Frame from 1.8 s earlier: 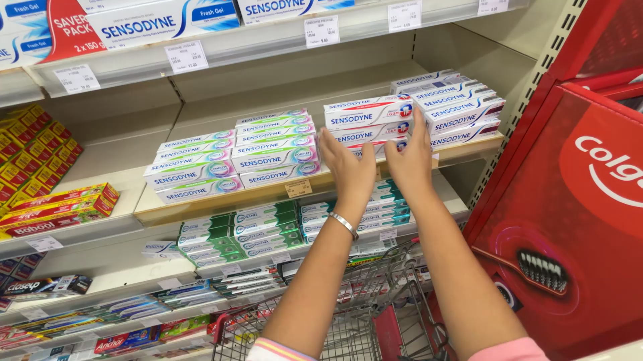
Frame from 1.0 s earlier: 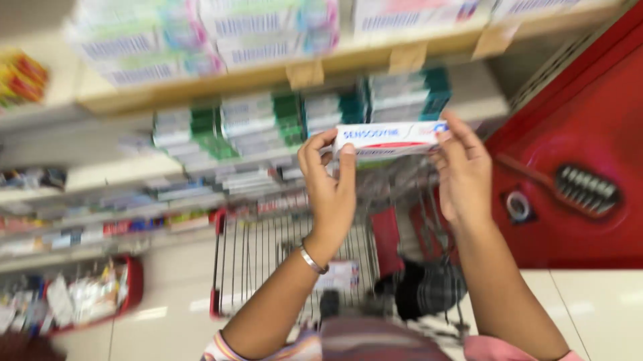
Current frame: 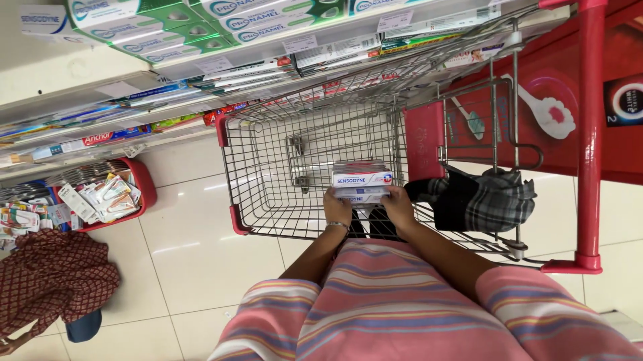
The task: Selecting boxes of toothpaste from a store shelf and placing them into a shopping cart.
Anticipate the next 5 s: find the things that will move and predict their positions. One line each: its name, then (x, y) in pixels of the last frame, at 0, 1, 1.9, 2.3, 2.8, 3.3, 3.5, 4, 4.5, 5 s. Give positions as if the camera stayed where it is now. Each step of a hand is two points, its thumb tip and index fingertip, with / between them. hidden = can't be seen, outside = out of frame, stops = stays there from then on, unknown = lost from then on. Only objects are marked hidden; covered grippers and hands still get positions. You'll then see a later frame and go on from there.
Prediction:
white and red Sensodyne toothpaste box: hidden hidden hidden (581, 44) (358, 190) (359, 190) (359, 191) (357, 194) (353, 180) hidden
left hand: (345, 199)/(331, 187) (374, 163)/(349, 138) unknown
right hand: (382, 198)/(387, 187) (392, 165)/(414, 137) unknown

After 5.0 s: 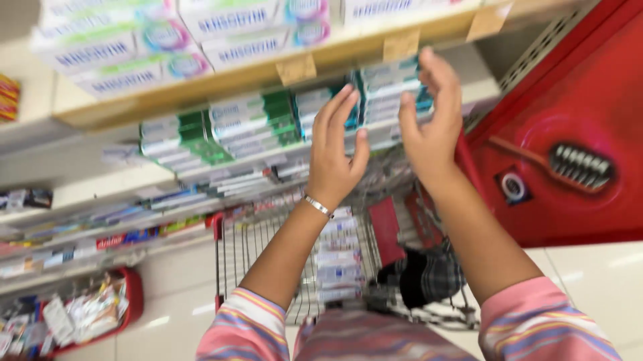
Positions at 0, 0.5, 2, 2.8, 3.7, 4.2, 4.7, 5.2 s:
white and red Sensodyne toothpaste box: hidden (409, 9) (340, 277) (336, 248) hidden hidden hidden hidden
dark grey plaid cloth: (424, 277) (424, 277) (424, 277) (420, 267) (424, 61) outside outside (410, 30)
left hand: (360, 130)/(352, 92) (397, 59)/outside (330, 294)/(314, 281) (417, 264)/(418, 250) (357, 63)/(361, 20) (366, 73)/(363, 36) (373, 53)/(368, 37) (367, 56)/(365, 37)
right hand: (404, 97)/(421, 61) (441, 24)/outside (363, 289)/(365, 277) (432, 267)/(436, 246) (371, 24)/(378, 6) outside outside (345, 23)/outside

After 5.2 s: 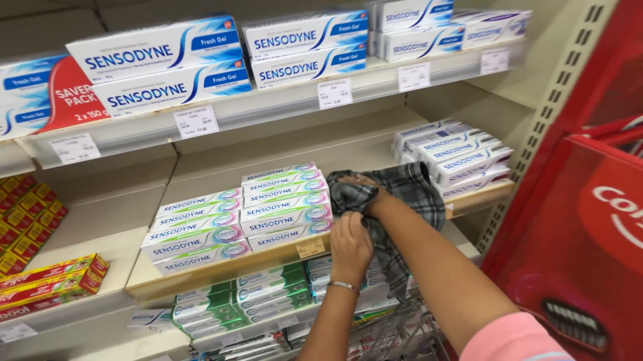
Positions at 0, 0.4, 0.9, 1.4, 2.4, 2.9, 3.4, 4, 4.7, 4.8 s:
dark grey plaid cloth: (392, 206) (393, 222) (409, 242) outside outside outside outside outside outside outside
left hand: (362, 225)/(359, 213) (365, 230)/(360, 221) (393, 259)/(383, 228) outside outside outside outside outside outside outside
right hand: (342, 203)/(336, 187) (368, 218)/(369, 195) (392, 234)/(393, 216) outside outside outside outside outside outside outside

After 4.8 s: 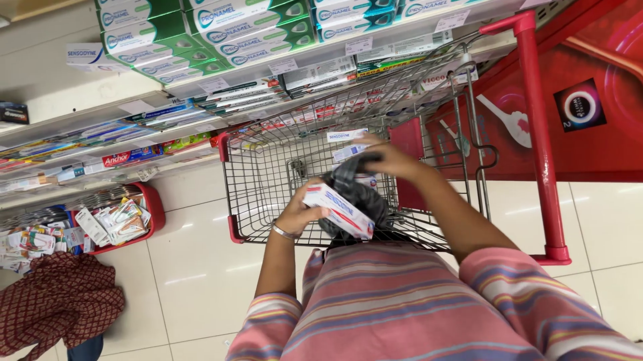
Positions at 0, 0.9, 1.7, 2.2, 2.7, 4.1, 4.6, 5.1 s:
white and red Sensodyne toothpaste box: (340, 211) (361, 174) (360, 204) (361, 194) (364, 188) (352, 185) (426, 196) (441, 193)
dark grey plaid cloth: (357, 196) (363, 184) (365, 181) (387, 193) (386, 182) (372, 192) (424, 188) (432, 186)
left hand: (328, 211)/(328, 189) (334, 180)/(340, 174) (348, 187)/(370, 179) (351, 178)/(370, 184) (352, 175)/(370, 176) (339, 172)/(359, 176) (431, 188)/(448, 182) (448, 185)/(456, 181)
right hand: (366, 172)/(359, 163) (354, 188)/(356, 173) (359, 189)/(355, 171) (378, 160)/(378, 145) (376, 167)/(376, 150) (355, 220)/(345, 204) (484, 167)/(502, 168) (483, 193)/(484, 184)

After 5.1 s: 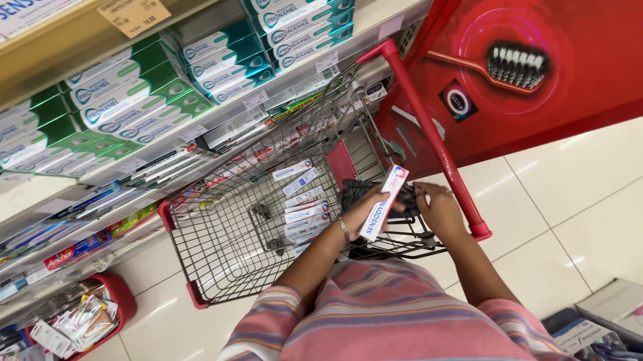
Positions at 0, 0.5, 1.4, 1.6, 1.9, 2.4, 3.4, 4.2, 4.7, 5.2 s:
white and red Sensodyne toothpaste box: (384, 203) (350, 101) outside outside outside outside hidden hidden hidden hidden
white and red Sensodyne toothpaste box: hidden hidden hidden hidden hidden hidden (328, 246) (324, 233) (352, 239) (327, 221)
dark grey plaid cloth: (374, 199) (386, 204) (386, 204) (386, 204) (386, 204) (386, 204) (386, 204) (386, 204) (382, 210) (330, 234)
left hand: (386, 194)/(395, 188) (336, 139)/(328, 100) outside outside outside outside (316, 259)/(302, 252) (286, 222)/(312, 228) (332, 235)/(352, 228) (313, 225)/(323, 211)
right hand: (418, 192)/(417, 184) (373, 107)/(370, 79) outside outside outside outside (348, 249)/(347, 243) (353, 218)/(357, 213) (423, 196)/(425, 200) (332, 246)/(329, 234)

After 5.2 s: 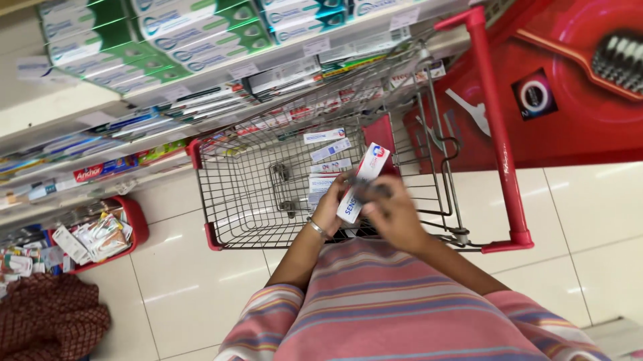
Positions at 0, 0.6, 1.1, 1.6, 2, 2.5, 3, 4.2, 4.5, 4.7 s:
white and red Sensodyne toothpaste box: (363, 183) (354, 189) (354, 181) (352, 187) (348, 187) (349, 195) (351, 197) (338, 189) (375, 194) (418, 191)
dark grey plaid cloth: (370, 193) (376, 171) (371, 203) (376, 190) (366, 204) (375, 190) (372, 194) (358, 212) (406, 166) (452, 177)
left hand: (348, 183)/(360, 172) (345, 187)/(357, 176) (338, 183)/(348, 163) (347, 186)/(357, 173) (330, 177)/(352, 179) (349, 186)/(360, 183) (340, 183)/(360, 187) (326, 179)/(346, 181) (368, 182)/(387, 176) (415, 177)/(435, 175)
right hand: (367, 207)/(365, 193) (362, 191)/(358, 182) (373, 187)/(375, 190) (369, 169)/(366, 157) (363, 185)/(365, 190) (366, 161)/(365, 145) (366, 162)/(365, 147) (353, 208)/(342, 197) (409, 147)/(409, 134) (479, 148)/(483, 135)

